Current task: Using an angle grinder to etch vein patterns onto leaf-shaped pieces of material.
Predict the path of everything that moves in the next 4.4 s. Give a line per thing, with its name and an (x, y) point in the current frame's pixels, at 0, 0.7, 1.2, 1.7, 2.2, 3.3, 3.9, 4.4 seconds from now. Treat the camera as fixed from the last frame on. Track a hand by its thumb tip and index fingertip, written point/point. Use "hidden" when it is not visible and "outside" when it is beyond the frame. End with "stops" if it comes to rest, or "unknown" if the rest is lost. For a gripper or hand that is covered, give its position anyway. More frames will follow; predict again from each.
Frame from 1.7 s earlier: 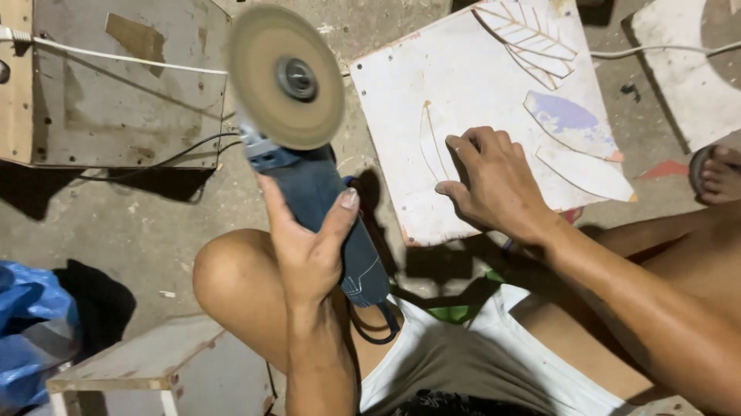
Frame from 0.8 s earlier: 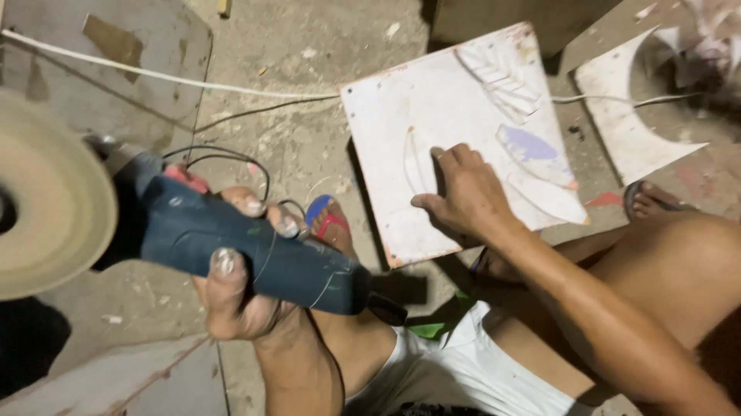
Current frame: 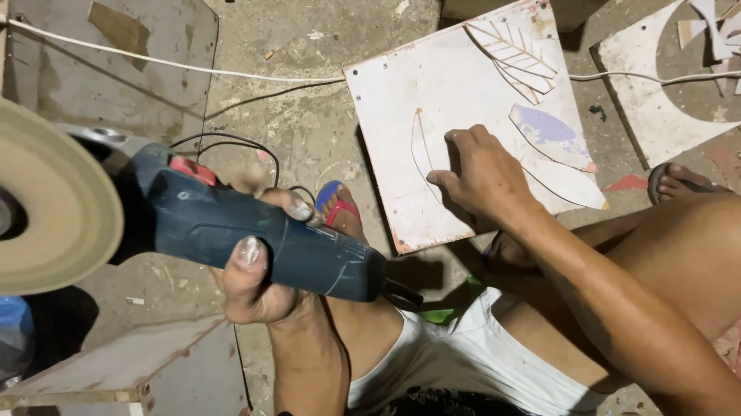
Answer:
blue angle grinder: (174, 214) (310, 174) (352, 180) (360, 182) (346, 174) (371, 177) (381, 167) (379, 162)
left hand: (253, 250)/(181, 161) (358, 192)/(317, 156) (394, 198)/(355, 162) (401, 202)/(325, 149) (388, 187)/(297, 132) (415, 198)/(332, 148) (424, 187)/(344, 137) (423, 186)/(345, 132)
right hand: (434, 176)/(454, 138) (429, 179)/(450, 139) (430, 192)/(437, 145) (435, 186)/(439, 146) (434, 193)/(436, 158) (449, 184)/(444, 160) (447, 181)/(447, 165) (448, 183)/(447, 167)

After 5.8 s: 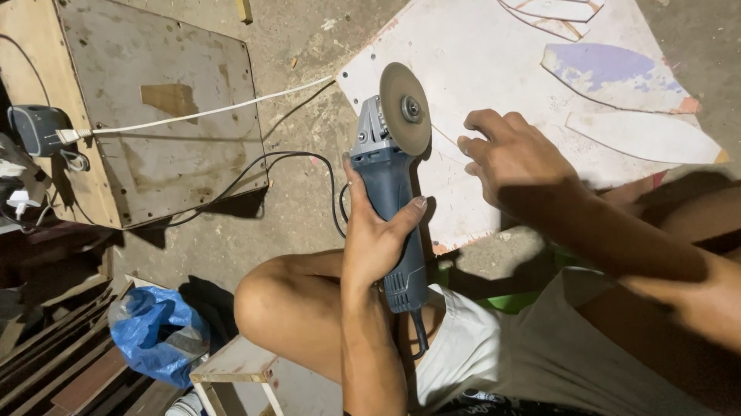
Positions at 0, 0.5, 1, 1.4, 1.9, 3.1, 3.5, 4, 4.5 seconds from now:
blue angle grinder: (386, 183) (376, 199) (345, 201) (364, 194) (369, 182) (385, 179) (385, 178) (392, 183) (386, 199)
left hand: (426, 201)/(348, 162) (419, 219)/(363, 170) (393, 218)/(308, 170) (407, 211)/(325, 168) (413, 200)/(330, 156) (431, 196)/(350, 156) (429, 197)/(350, 156) (426, 209)/(357, 159) (421, 226)/(360, 167)
right hand: (474, 165)/(471, 153) (472, 164)/(472, 150) (464, 171)/(468, 139) (462, 170)/(471, 152) (473, 165)/(478, 157) (486, 151)/(480, 150) (488, 149)/(480, 148) (496, 139)/(494, 149) (503, 141)/(487, 139)

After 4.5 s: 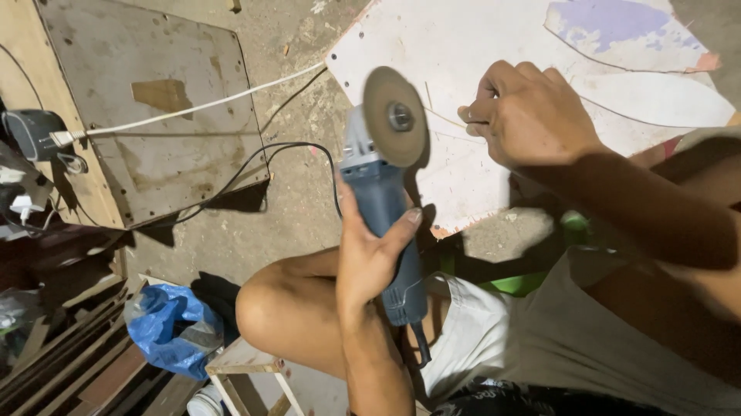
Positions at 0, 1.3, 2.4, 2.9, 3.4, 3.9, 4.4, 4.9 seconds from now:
blue angle grinder: (377, 192) (392, 170) (400, 174) (377, 183) (406, 178) (409, 178) (413, 188) (313, 208)
narrow white leaf-shaped piece: (446, 118) (453, 124) (458, 118) (449, 113) (464, 119) (466, 121) (470, 120) (428, 105)
left hand: (414, 217)/(350, 160) (439, 187)/(351, 144) (436, 202)/(363, 147) (415, 213)/(345, 153) (441, 209)/(367, 152) (445, 208)/(369, 150) (447, 219)/(379, 159) (367, 220)/(272, 183)
right hand: (498, 124)/(481, 123) (495, 132)/(484, 129) (513, 126)/(493, 122) (491, 120)/(493, 120) (492, 126)/(489, 122) (492, 127)/(489, 125) (500, 121)/(493, 119) (464, 147)/(470, 104)

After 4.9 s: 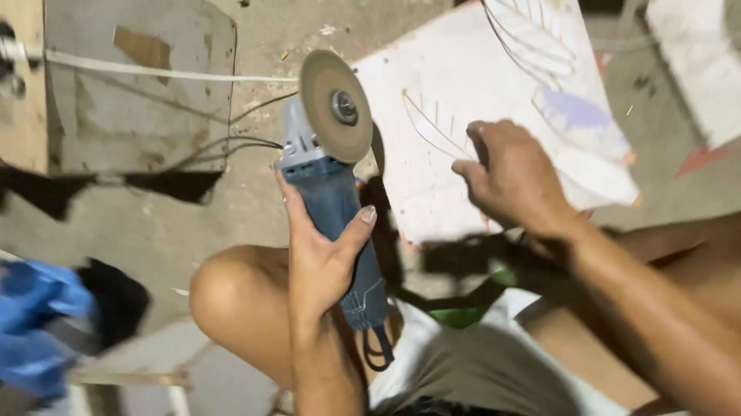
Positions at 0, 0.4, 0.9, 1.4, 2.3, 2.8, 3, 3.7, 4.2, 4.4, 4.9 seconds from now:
blue angle grinder: (326, 192) (334, 198) (331, 195) (337, 184) (402, 180) (391, 178) (370, 172) (404, 171) (407, 172) (407, 172) (406, 162)
narrow white leaf-shaped piece: (438, 129) (442, 147) (463, 142) (461, 144) (457, 138) (452, 139) (445, 139) (458, 136) stops
left hand: (381, 212)/(286, 161) (375, 215)/(286, 168) (363, 208)/(288, 174) (388, 202)/(299, 157) (447, 197)/(366, 149) (437, 200)/(355, 146) (415, 193)/(331, 144) (436, 199)/(368, 141) (440, 201)/(372, 141) (439, 200)/(371, 141) (438, 189)/(372, 132)
right hand: (462, 172)/(472, 137) (484, 145)/(481, 112) (444, 156)/(489, 141) (444, 163)/(463, 140) (457, 169)/(460, 147) (458, 153)/(471, 139) (448, 152)/(463, 131) (479, 154)/(471, 133) (479, 146)/(475, 132) (479, 145)/(475, 133) (486, 152)/(469, 136)

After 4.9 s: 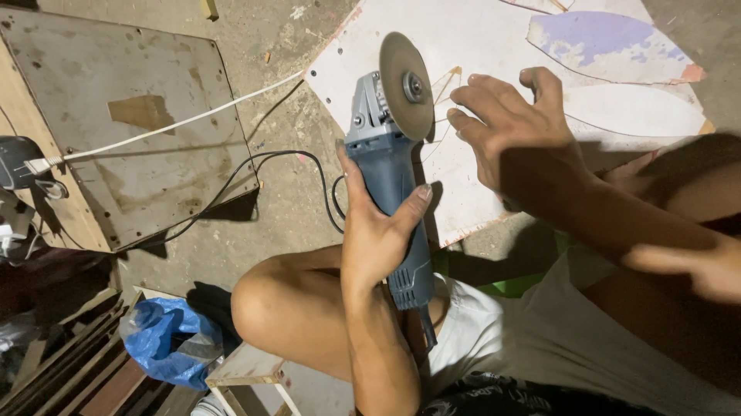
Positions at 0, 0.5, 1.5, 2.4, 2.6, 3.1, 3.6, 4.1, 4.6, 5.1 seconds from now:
blue angle grinder: (386, 170) (378, 176) (388, 169) (387, 169) (389, 169) (369, 183) (381, 190) (383, 191) (380, 191) (378, 181)
left hand: (423, 194)/(346, 144) (417, 203)/(337, 152) (426, 199)/(346, 146) (427, 200)/(347, 148) (429, 200)/(348, 149) (408, 211)/(329, 160) (418, 216)/(344, 167) (420, 220)/(344, 169) (417, 218)/(341, 167) (416, 212)/(338, 159)
right hand: (480, 129)/(456, 116) (467, 131)/(460, 107) (472, 116)/(458, 101) (482, 123)/(457, 99) (480, 120)/(459, 97) (471, 113)/(458, 99) (470, 114)/(464, 101) (464, 113)/(465, 102) (463, 107)/(459, 98) (464, 114)/(461, 101)

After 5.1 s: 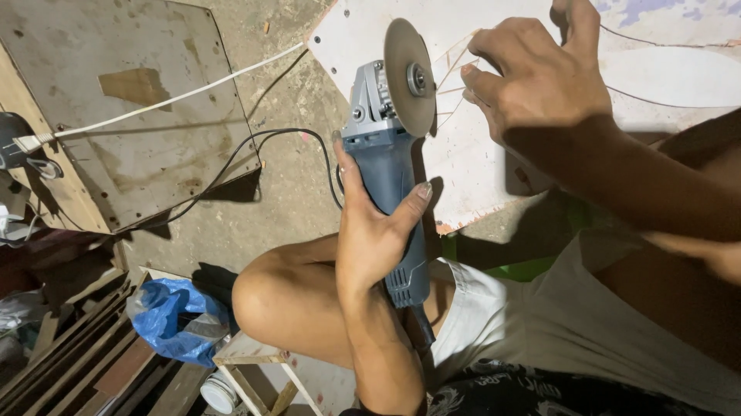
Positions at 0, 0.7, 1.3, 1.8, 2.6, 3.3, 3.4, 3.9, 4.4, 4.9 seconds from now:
blue angle grinder: (383, 162) (366, 165) (370, 183) (377, 187) (379, 185) (358, 175) (363, 184) (373, 198) (375, 198) (372, 188)
narrow white leaf-shaped piece: (448, 87) (445, 93) (441, 95) (441, 94) (444, 92) (441, 98) stops
left hand: (423, 194)/(341, 139) (407, 195)/(318, 143) (409, 211)/(332, 161) (417, 215)/(342, 163) (418, 215)/(339, 163) (402, 202)/(319, 150) (403, 212)/(324, 163) (409, 227)/(336, 177) (411, 226)/(337, 175) (411, 218)/(335, 167)
right hand: (475, 89)/(472, 75) (469, 98)/(459, 57) (471, 86)/(459, 56) (463, 102)/(455, 61) (465, 93)/(461, 60) (468, 102)/(461, 68) (469, 93)/(455, 67) (472, 87)/(454, 58) (473, 89)/(453, 58) (476, 93)/(456, 64)

